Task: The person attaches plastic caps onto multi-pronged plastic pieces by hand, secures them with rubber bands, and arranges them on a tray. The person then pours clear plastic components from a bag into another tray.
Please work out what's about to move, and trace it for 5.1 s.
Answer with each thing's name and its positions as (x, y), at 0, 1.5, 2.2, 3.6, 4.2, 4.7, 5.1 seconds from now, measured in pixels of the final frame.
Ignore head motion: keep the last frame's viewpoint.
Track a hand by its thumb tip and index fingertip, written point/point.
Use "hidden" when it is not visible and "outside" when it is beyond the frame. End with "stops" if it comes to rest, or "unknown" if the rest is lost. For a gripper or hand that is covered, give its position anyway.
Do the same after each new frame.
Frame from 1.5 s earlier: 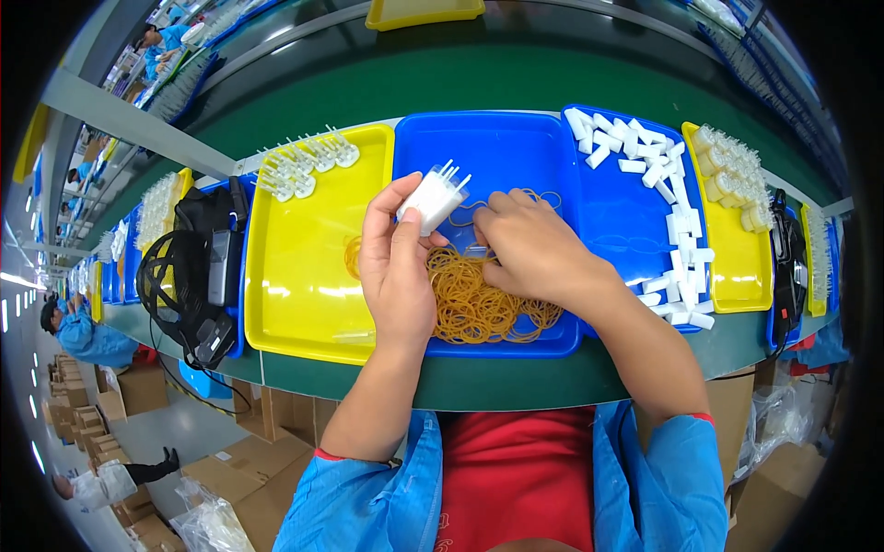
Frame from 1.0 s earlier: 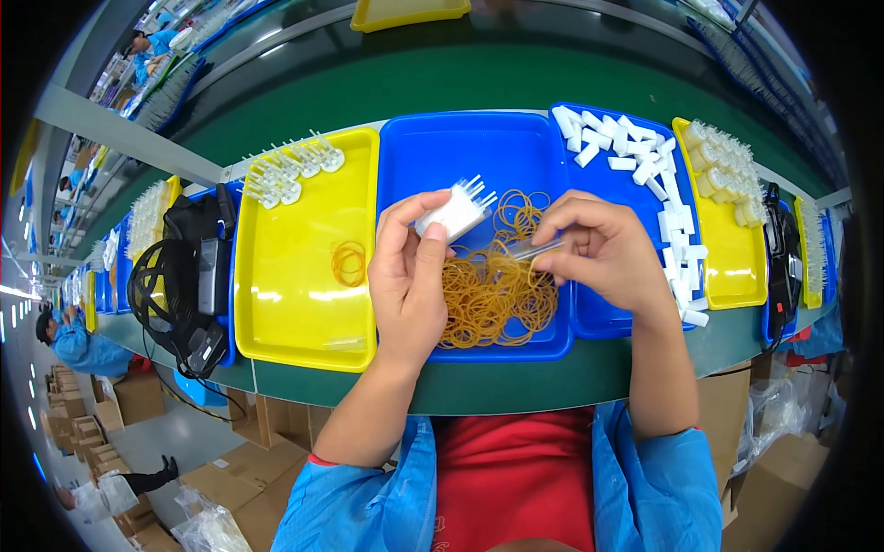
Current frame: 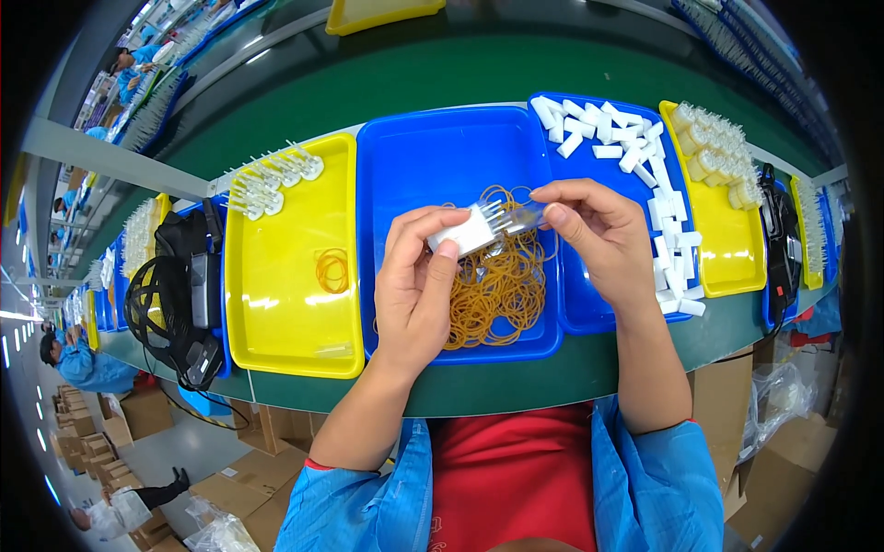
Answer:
white multi-pronged plastic assembly: (467, 230) (468, 239) (461, 245) (465, 241) (482, 226) stops
clear plastic cap: (524, 217) (509, 227) (506, 234) (508, 225) (511, 194) (507, 192) (514, 192)
left hand: (451, 245)/(459, 218) (480, 258)/(474, 222) (475, 255)/(469, 228) (471, 249)/(472, 223) (476, 249)/(453, 205) (481, 250)/(461, 217) (487, 256)/(459, 218)
right hand: (549, 210)/(538, 195) (536, 224)/(530, 211) (531, 229)/(525, 213) (526, 223)/(524, 204) (479, 263)/(525, 160) (494, 258)/(512, 166) (496, 256)/(522, 164)

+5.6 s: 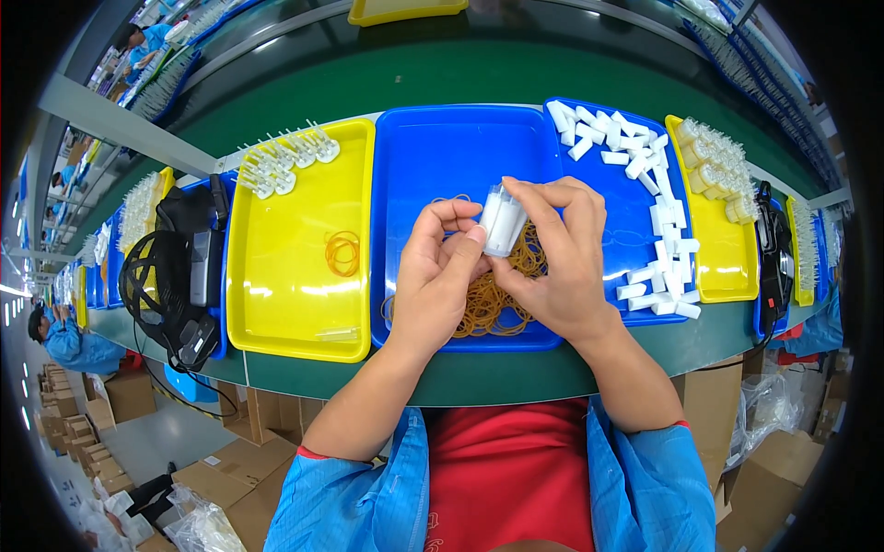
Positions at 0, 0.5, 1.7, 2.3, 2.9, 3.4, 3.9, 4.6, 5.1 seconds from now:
white multi-pronged plastic assembly: (503, 221) (495, 225) (432, 219) (440, 233) (470, 243) (485, 254) (438, 230) (483, 248) (479, 246)
tan rubber band: hidden hidden hidden (503, 198) (504, 222) (482, 233) (460, 244) (467, 248) (471, 251)
left hand: (477, 230)/(473, 208) (479, 233)/(473, 198) (444, 227)/(447, 196) (473, 234)/(460, 214) (492, 253)/(479, 228) (499, 269)/(490, 237) (472, 236)/(449, 203) (489, 258)/(483, 225) (499, 258)/(470, 210)
right hand: (507, 253)/(510, 186) (505, 252)/(496, 200) (505, 225)/(503, 187) (517, 216)/(517, 198) (554, 216)/(518, 182) (511, 285)/(500, 181) (531, 257)/(514, 247) (486, 240)/(474, 208) (473, 269)/(480, 230)

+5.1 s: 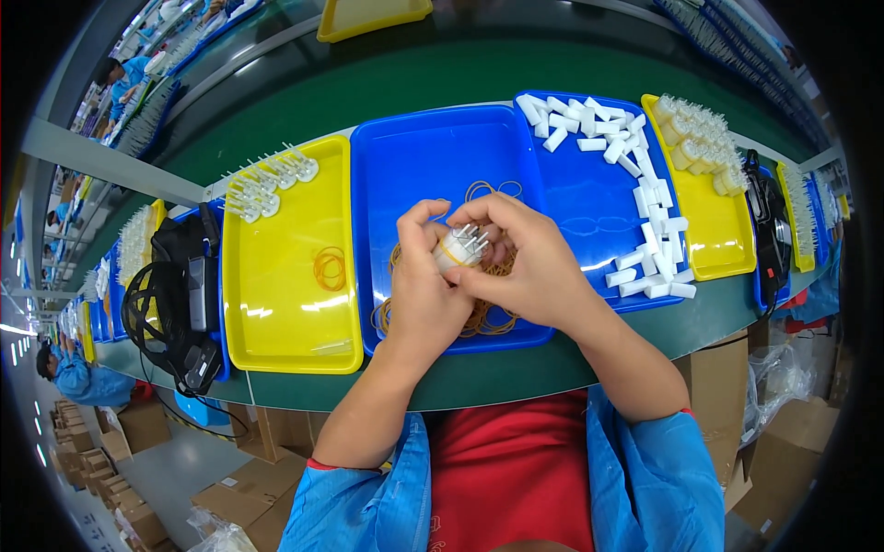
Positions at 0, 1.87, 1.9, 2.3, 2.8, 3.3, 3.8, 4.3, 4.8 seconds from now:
white multi-pronged plastic assembly: (460, 248) (436, 247) (437, 247) (458, 248) (705, 169) (715, 189) stops
banded white pronged assembly: hidden (703, 161) (703, 161) (703, 161) (703, 161) (703, 161) (698, 160) (727, 221) (704, 236)
left hand: (481, 258)/(447, 214) (479, 276)/(460, 207) (475, 277)/(456, 206) (493, 281)/(470, 201) (478, 272)/(450, 203) (463, 259)/(448, 204) (518, 239)/(519, 185) (691, 264)/(684, 205) (701, 271)/(689, 244)
right hand: (455, 272)/(458, 233) (465, 271)/(459, 247) (465, 270)/(457, 248) (466, 284)/(468, 234) (688, 175)/(708, 159) (721, 180)/(740, 162) (696, 164)/(703, 148) (728, 234)/(736, 197) (705, 260)/(700, 221)

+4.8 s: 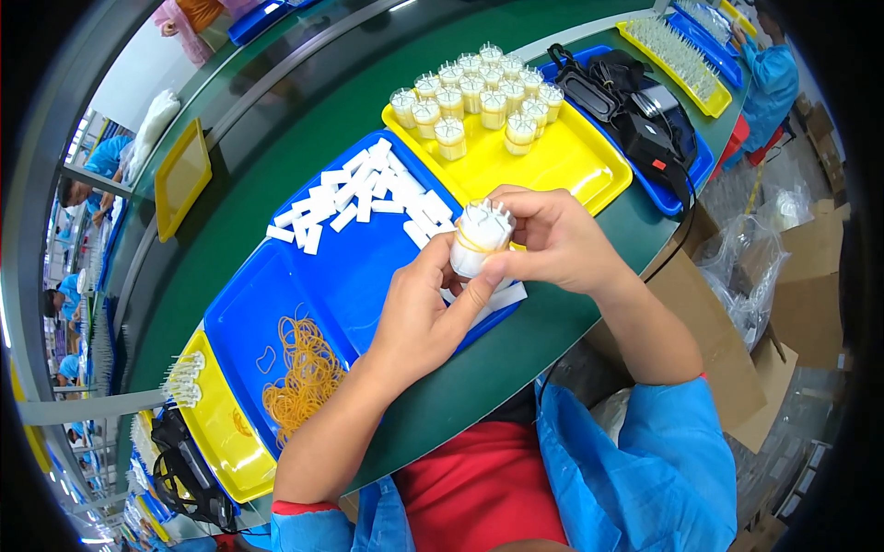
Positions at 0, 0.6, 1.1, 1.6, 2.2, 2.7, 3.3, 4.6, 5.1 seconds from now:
banded white pronged assembly: (481, 237) (490, 244) (487, 239) (501, 147) (470, 108) stops
left hand: (499, 278)/(482, 249) (502, 283)/(496, 253) (500, 281)/(494, 253) (498, 244)/(472, 190) (408, 146)/(387, 114) (416, 107)/(406, 78) (437, 101)/(427, 84) (418, 111)/(410, 96) (416, 111)/(412, 94)
right hand: (487, 271)/(467, 223) (495, 264)/(480, 241) (499, 266)/(469, 220) (509, 192)/(494, 154) (488, 130)/(468, 104) (457, 77)/(444, 68) (446, 71)/(436, 76) (451, 124)/(425, 108) (457, 112)/(424, 91)

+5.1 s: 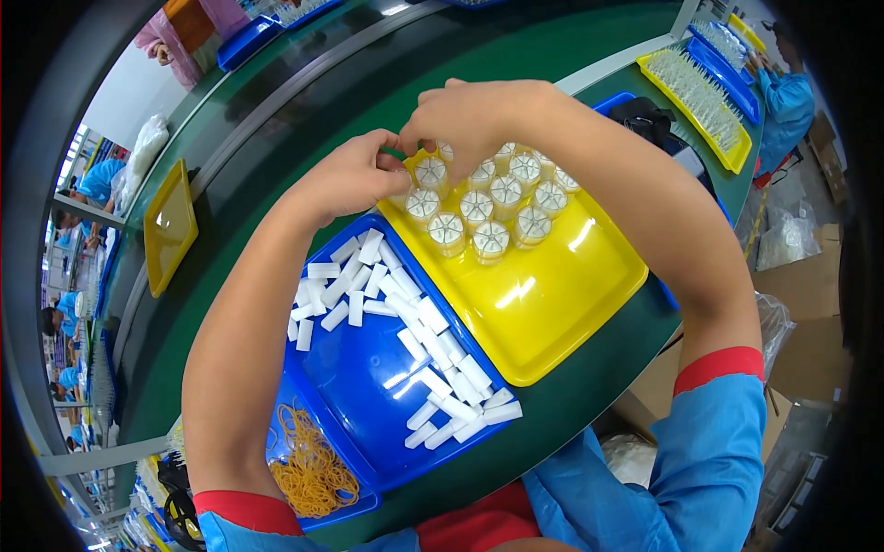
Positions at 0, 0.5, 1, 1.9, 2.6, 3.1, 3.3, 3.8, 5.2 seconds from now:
white multi-pronged plastic assembly: (490, 243) (490, 243) (490, 243) (490, 243) (490, 243) (486, 230) (488, 215) (483, 222) (487, 222)
banded white pronged assembly: (446, 233) (446, 233) (446, 233) hidden (445, 212) (447, 214) (451, 219) (447, 236) (447, 236)
left hand: (412, 189)/(408, 159) (447, 160)/(434, 128) (473, 140)/(459, 114) (479, 280)/(468, 249) (452, 270)/(441, 244) (459, 229)/(429, 210) (466, 234)/(436, 214) (451, 232)/(421, 200) (418, 207)/(406, 176)
right hand: (459, 189)/(422, 157) (486, 120)/(446, 117) (521, 99)/(483, 102) (502, 86)/(489, 78) (487, 300)/(476, 265) (504, 232)/(508, 199) (492, 225)/(490, 186) (474, 202)/(462, 162) (493, 215)/(483, 182)

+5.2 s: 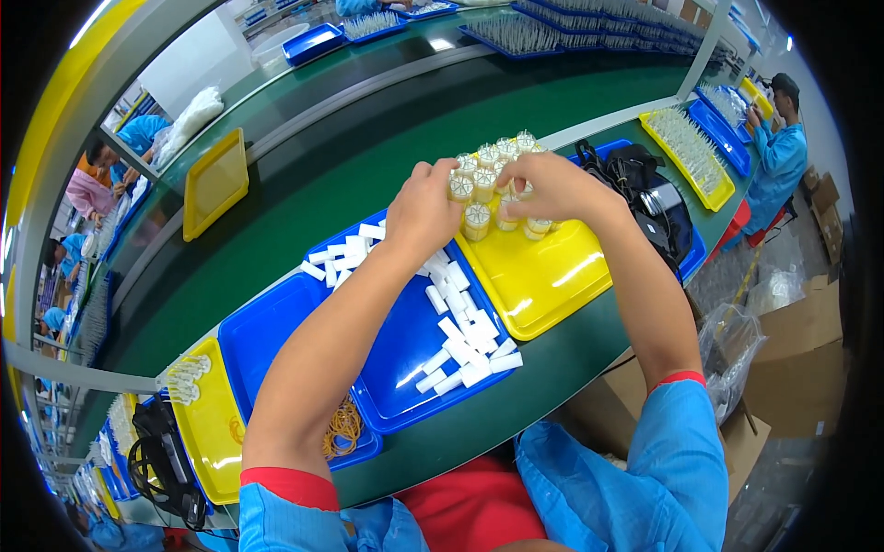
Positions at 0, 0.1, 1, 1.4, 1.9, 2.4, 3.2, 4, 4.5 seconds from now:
banded white pronged assembly: (475, 221) (475, 221) (480, 219) (484, 202) (464, 196) (461, 196) (475, 212) stops
left hand: (456, 196)/(451, 172) (461, 198)/(459, 172) (483, 232)/(471, 198) (486, 218)/(471, 186) (407, 276)/(402, 248) (472, 229)/(459, 194) (482, 225)/(461, 200) (497, 213)/(483, 191) (485, 223)/(474, 186)
right hand: (512, 209)/(508, 186) (520, 221)/(509, 196) (548, 248)/(554, 244) (546, 265)/(548, 244) (572, 222)/(567, 204) (527, 186)/(531, 173) (537, 180)/(525, 171) (547, 174)/(538, 174) (545, 172)/(539, 169)

